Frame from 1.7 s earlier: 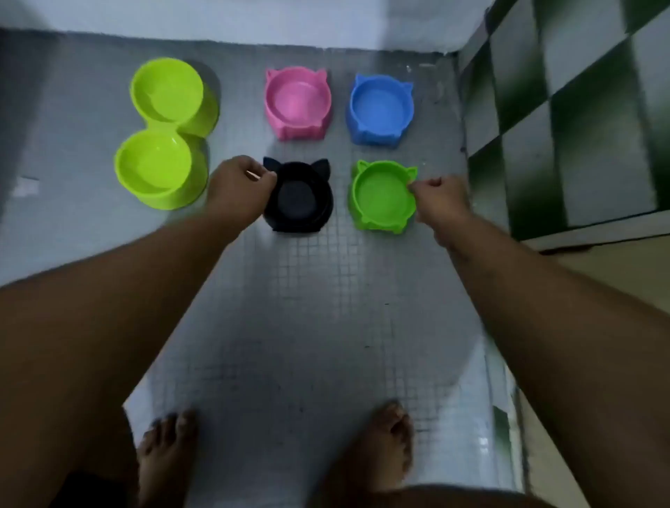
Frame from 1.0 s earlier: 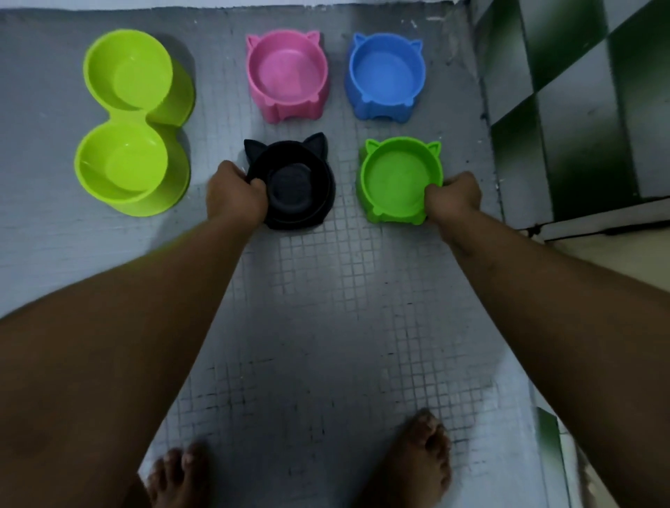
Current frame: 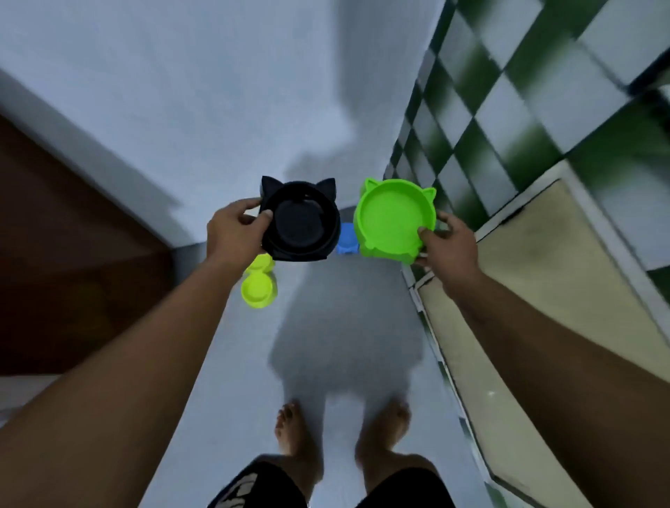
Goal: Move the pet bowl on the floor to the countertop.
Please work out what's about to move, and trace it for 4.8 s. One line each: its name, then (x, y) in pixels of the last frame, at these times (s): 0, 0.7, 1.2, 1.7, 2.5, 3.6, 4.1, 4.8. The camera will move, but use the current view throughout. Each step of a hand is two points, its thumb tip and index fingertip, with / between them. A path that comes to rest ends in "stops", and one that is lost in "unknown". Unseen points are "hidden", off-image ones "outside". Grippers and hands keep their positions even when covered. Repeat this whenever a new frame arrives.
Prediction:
black cat-eared pet bowl: (300, 220) (457, 288) outside hidden hidden hidden outside outside
green cat-eared pet bowl: (395, 219) (642, 340) outside hidden hidden hidden hidden hidden
left hand: (270, 212)/(265, 204) (402, 264)/(398, 242) outside unknown
right hand: (417, 232)/(428, 216) outside outside unknown

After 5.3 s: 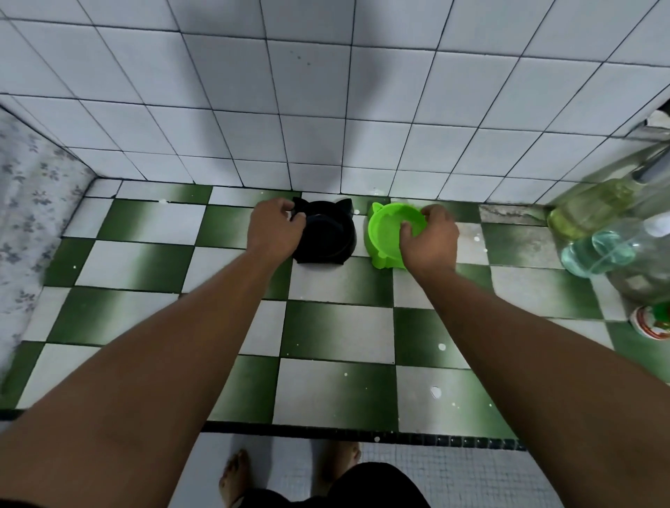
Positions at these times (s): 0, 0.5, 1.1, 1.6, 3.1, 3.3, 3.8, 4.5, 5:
left hand: (299, 210)/(289, 204) (209, 244)/(204, 237) outside outside outside outside outside outside outside
right hand: (406, 223)/(422, 214) (287, 240)/(295, 226) outside outside outside outside outside outside outside

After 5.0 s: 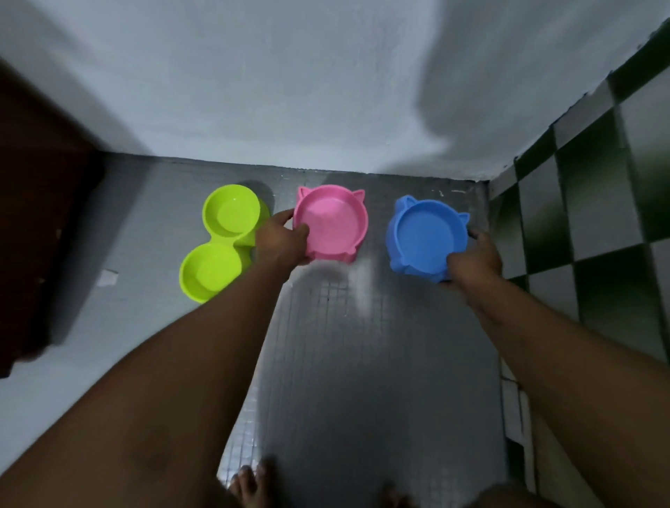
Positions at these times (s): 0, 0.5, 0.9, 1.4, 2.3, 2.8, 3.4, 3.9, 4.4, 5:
pink cat-eared pet bowl: (330, 222) (314, 142) hidden hidden hidden hidden hidden hidden hidden hidden
blue cat-eared pet bowl: (427, 239) (605, 165) hidden hidden hidden hidden hidden hidden hidden hidden
left hand: (304, 227)/(294, 210) (224, 156)/(206, 100) unknown
right hand: (448, 263)/(461, 231) outside unknown

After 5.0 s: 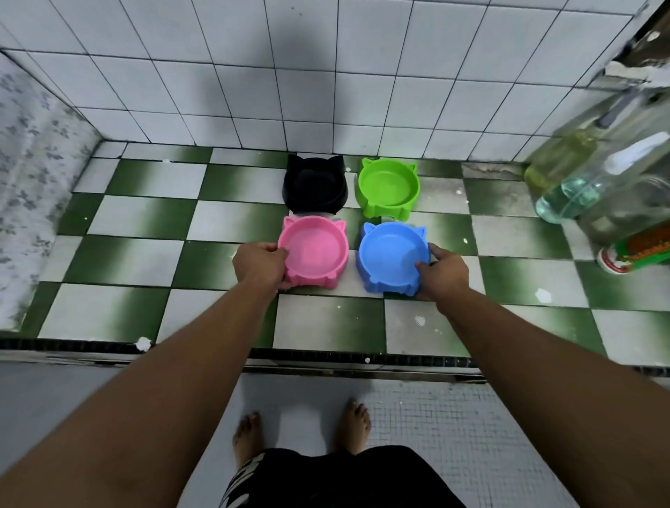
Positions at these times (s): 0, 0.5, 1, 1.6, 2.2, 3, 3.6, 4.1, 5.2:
left hand: (286, 254)/(279, 251) (285, 258)/(277, 254) (281, 208)/(269, 202) (35, 288)/(37, 274) outside outside outside outside outside
right hand: (424, 263)/(430, 245) (419, 260)/(433, 245) (390, 206)/(400, 191) (154, 248)/(162, 221) outside outside outside outside outside

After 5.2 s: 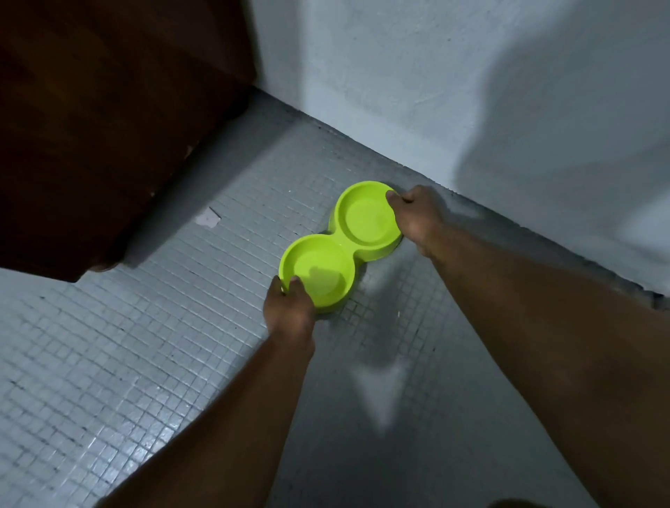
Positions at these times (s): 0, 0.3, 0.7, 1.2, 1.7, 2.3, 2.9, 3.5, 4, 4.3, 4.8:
lime double pet bowl: (342, 244) (338, 234) (358, 198) hidden hidden hidden hidden hidden hidden hidden hidden
left hand: (295, 272)/(282, 275) (264, 262)/(260, 255) (133, 142)/(172, 151) unknown
right hand: (389, 190)/(407, 207) (408, 179)/(411, 197) (543, 153)/(511, 152) unknown

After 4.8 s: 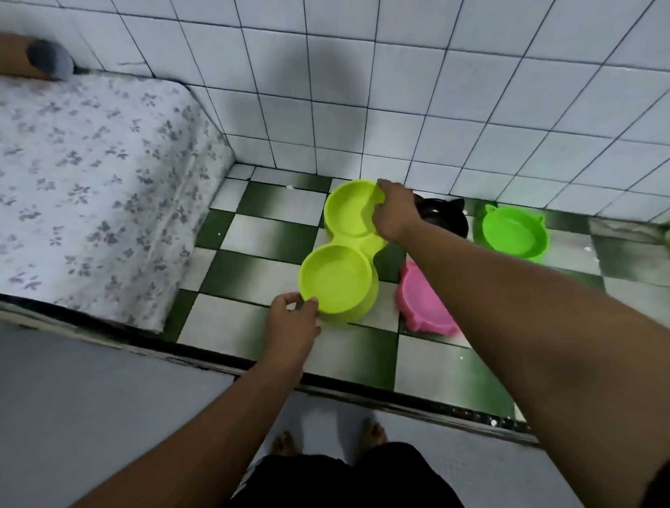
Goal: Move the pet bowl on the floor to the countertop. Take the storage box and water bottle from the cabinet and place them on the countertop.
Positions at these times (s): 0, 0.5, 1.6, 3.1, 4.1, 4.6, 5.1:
left hand: (311, 298)/(304, 296) (326, 295)/(314, 293) (295, 253)/(289, 253) (213, 401)/(212, 408) (220, 420)/(227, 421) (255, 376)/(258, 374) (265, 347)/(259, 334)
right hand: (381, 211)/(382, 190) (374, 214)/(377, 189) (351, 224)/(362, 200) (301, 401)/(309, 399) (283, 440)/(282, 441) (303, 391)/(304, 392) (316, 361)/(318, 361)

